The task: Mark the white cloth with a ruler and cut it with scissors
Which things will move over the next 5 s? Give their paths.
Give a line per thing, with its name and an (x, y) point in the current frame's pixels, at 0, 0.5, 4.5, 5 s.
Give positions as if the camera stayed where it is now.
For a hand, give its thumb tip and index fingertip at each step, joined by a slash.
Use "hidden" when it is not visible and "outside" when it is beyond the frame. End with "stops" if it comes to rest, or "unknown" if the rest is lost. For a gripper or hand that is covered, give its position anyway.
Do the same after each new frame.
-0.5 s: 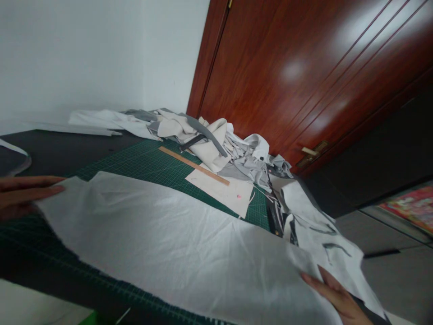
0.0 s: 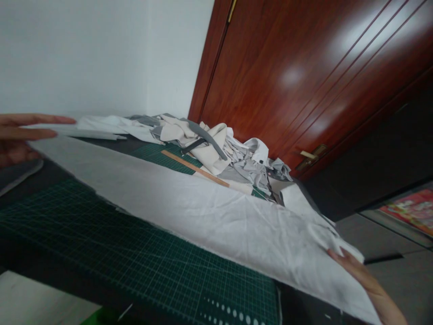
long white cloth: (200, 213) (176, 236) (167, 229) (167, 226)
right hand: (324, 247)/(313, 243) (274, 262)/(270, 242) (266, 241)/(264, 240) (267, 240)/(265, 239)

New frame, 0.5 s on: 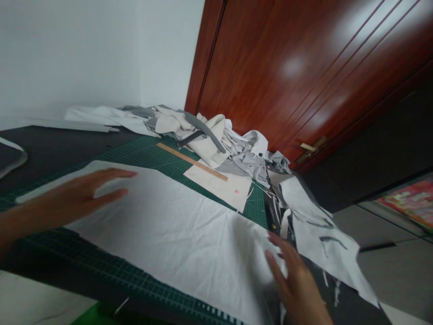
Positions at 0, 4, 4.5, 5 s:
long white cloth: (173, 230) (163, 223) (163, 220) (166, 212)
left hand: (124, 190)/(131, 174) (113, 138)/(114, 145) unknown
right hand: (272, 254)/(268, 234) (264, 233)/(262, 232) (265, 232)/(263, 232) (232, 268)/(231, 236)

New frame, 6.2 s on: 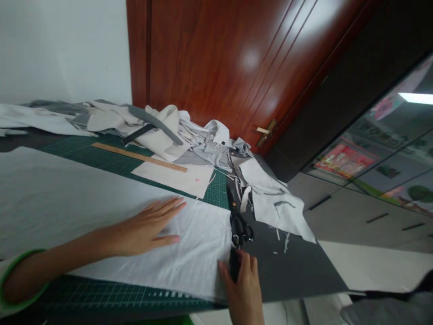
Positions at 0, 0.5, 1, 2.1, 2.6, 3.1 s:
black tailor's scissors: (238, 220) (238, 220) (239, 216) (272, 237) (268, 259) (261, 292)
left hand: (177, 242)/(188, 207) (204, 293)/(221, 247) (197, 321)/(231, 279) (222, 314)/(226, 282) (222, 308)/(220, 307) (226, 299)/(226, 310)
right hand: (225, 260)/(234, 252) (247, 247)/(245, 243) (241, 229)/(246, 225) (260, 244)/(262, 243) unknown

